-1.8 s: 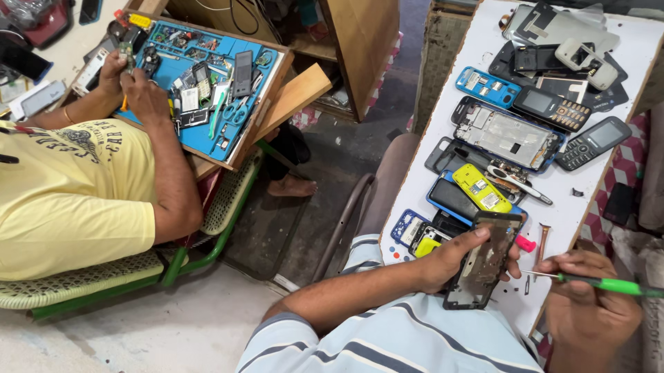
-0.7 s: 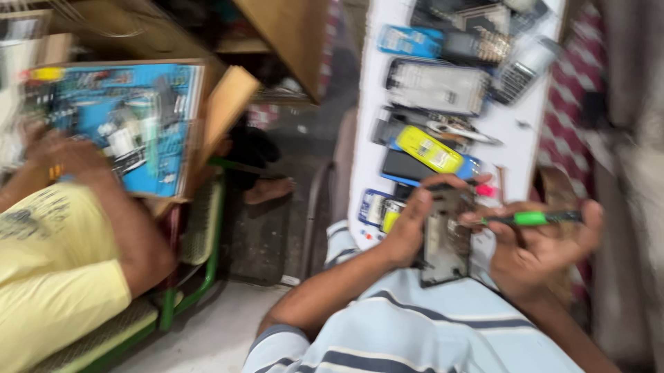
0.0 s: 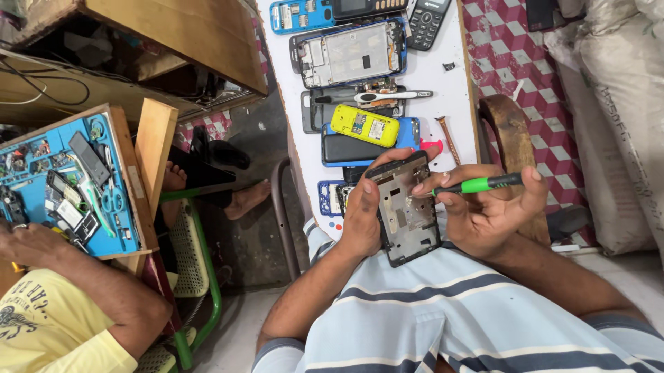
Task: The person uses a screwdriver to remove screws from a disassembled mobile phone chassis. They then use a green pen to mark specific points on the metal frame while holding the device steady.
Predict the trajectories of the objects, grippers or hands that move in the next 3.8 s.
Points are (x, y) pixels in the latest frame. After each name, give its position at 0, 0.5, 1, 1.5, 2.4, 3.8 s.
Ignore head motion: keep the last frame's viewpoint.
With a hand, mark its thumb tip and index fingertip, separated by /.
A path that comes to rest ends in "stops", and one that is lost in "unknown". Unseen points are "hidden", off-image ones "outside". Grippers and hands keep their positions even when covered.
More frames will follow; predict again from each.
green and black screwdriver: (471, 185) (480, 194) (470, 196) (465, 195) stops
right hand: (445, 194)/(526, 168) (451, 198)/(533, 194) (441, 199)/(514, 186) (440, 199)/(506, 185) (438, 201)/(501, 194) (438, 200)/(500, 182)

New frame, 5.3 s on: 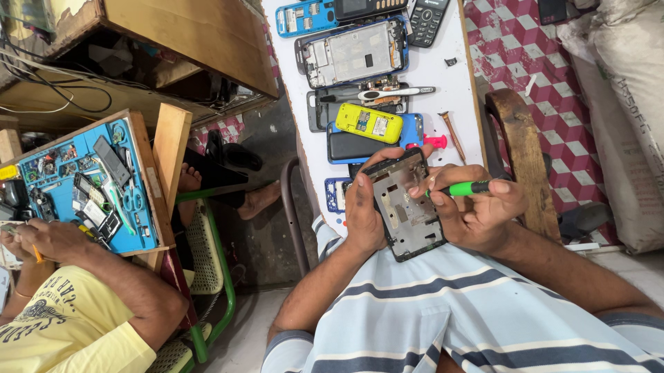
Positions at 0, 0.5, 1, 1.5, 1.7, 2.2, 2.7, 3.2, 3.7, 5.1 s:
green and black screwdriver: (458, 190) (458, 188) (473, 190) (477, 189) (473, 191) (468, 190) (490, 195) (477, 195) (497, 188) (490, 193)
left hand: (357, 177)/(399, 155) (359, 174)/(400, 152) (361, 178)/(404, 152) (366, 179)/(411, 152) (365, 180)/(411, 151) (364, 174)/(409, 150) (371, 182)/(418, 159) (364, 180)/(411, 160) (369, 183)/(418, 160) (371, 183)/(418, 157)
right hand: (434, 195)/(481, 184) (435, 193)/(485, 179) (447, 191)/(513, 184) (448, 191)/(512, 178) (441, 191)/(494, 178) (442, 190)/(489, 181) (461, 189)/(530, 190) (447, 192)/(501, 186) (464, 186)/(508, 179) (459, 194)/(466, 184)

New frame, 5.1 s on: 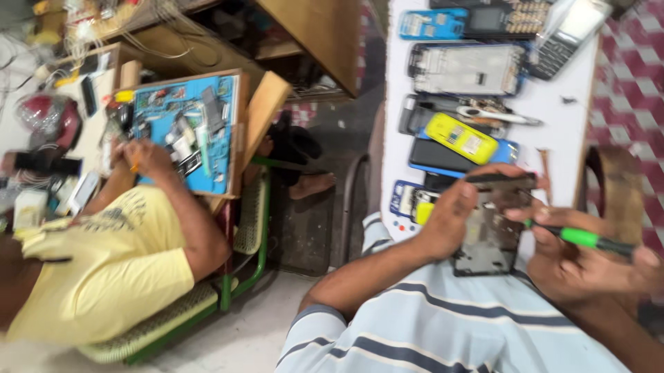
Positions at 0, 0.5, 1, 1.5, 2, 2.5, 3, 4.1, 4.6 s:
black phone chassis with metal plate: (493, 225) (491, 235) (489, 240) (488, 241) (489, 244) (488, 247) (490, 243) (487, 247) (486, 225)
green and black screwdriver: (576, 236) (579, 227) (572, 228) (568, 223) (593, 229) (589, 234) (577, 230) (568, 234) (590, 234)
left hand: (468, 187)/(513, 179) (468, 190)/(516, 183) (464, 193)/(515, 180) (463, 190)/(512, 181) (463, 195)/(517, 180) (460, 203)/(518, 183) (465, 193)/(512, 179) (463, 203)/(519, 185) (464, 180)/(514, 169)
right hand: (538, 229)/(553, 220) (540, 221)/(625, 223) (534, 223)/(601, 213) (534, 220)/(604, 206) (560, 219)/(663, 221) (555, 224)/(655, 227) (544, 223)/(621, 209) (538, 231)/(594, 228) (554, 232)/outside

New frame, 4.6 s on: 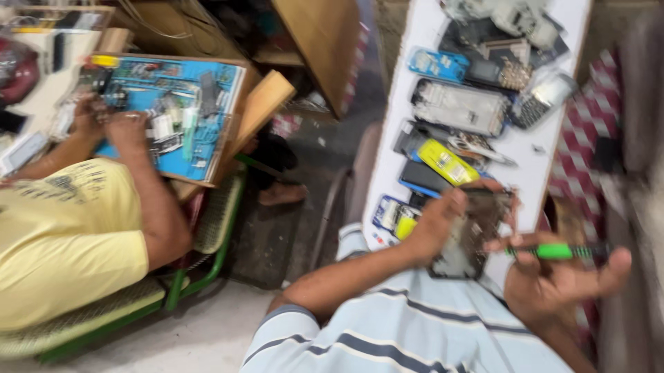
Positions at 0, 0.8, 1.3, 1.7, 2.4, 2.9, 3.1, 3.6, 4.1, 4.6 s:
black phone chassis with metal plate: (469, 234) (478, 232) (474, 244) (469, 249) (468, 253) stops
left hand: (459, 190)/(495, 190) (461, 188)/(493, 191) (460, 194)/(497, 194) (455, 198)/(495, 196) (456, 201)/(495, 198) (458, 204)/(496, 198) stops
right hand: (521, 248)/(624, 254) (511, 237)/(541, 231) (513, 238)/(588, 248) (514, 240)/(595, 249) (515, 238)/(593, 246) (512, 238)/(595, 249) (511, 239)/(595, 248) (510, 239)/(592, 245) (509, 240)/(591, 239) (508, 242)/(590, 240)

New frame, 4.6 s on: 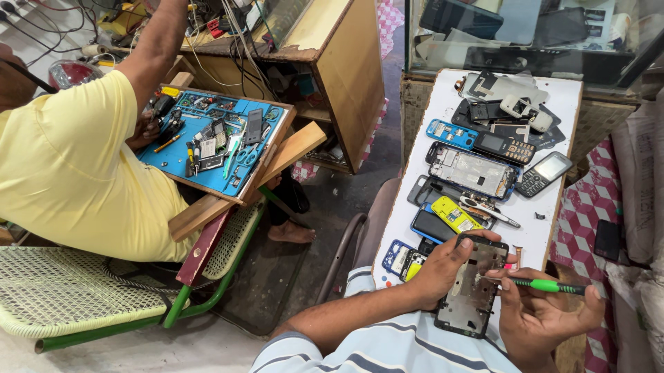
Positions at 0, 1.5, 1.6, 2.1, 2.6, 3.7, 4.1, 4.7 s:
black phone chassis with metal plate: (472, 286) (472, 287) (472, 287) (470, 290) (470, 289) (471, 284) (453, 273) (558, 290)
green and black screwdriver: (541, 285) (531, 287) (528, 286) (527, 286) (526, 285) (550, 285) (599, 271) hidden
left hand: (469, 237)/(496, 240) (469, 239)/(497, 241) (469, 239)/(496, 241) (464, 239)/(493, 241) (465, 237)/(493, 242) (463, 235)/(491, 237) (436, 225)/(469, 221) (561, 281)/(629, 256)
right hand: (507, 281)/(578, 280) (496, 282)/(563, 286) (496, 282)/(555, 285) (497, 282)/(555, 278) (495, 280)/(550, 277) (511, 278)/(599, 286) (566, 272)/(605, 259) (537, 327)/(533, 309)

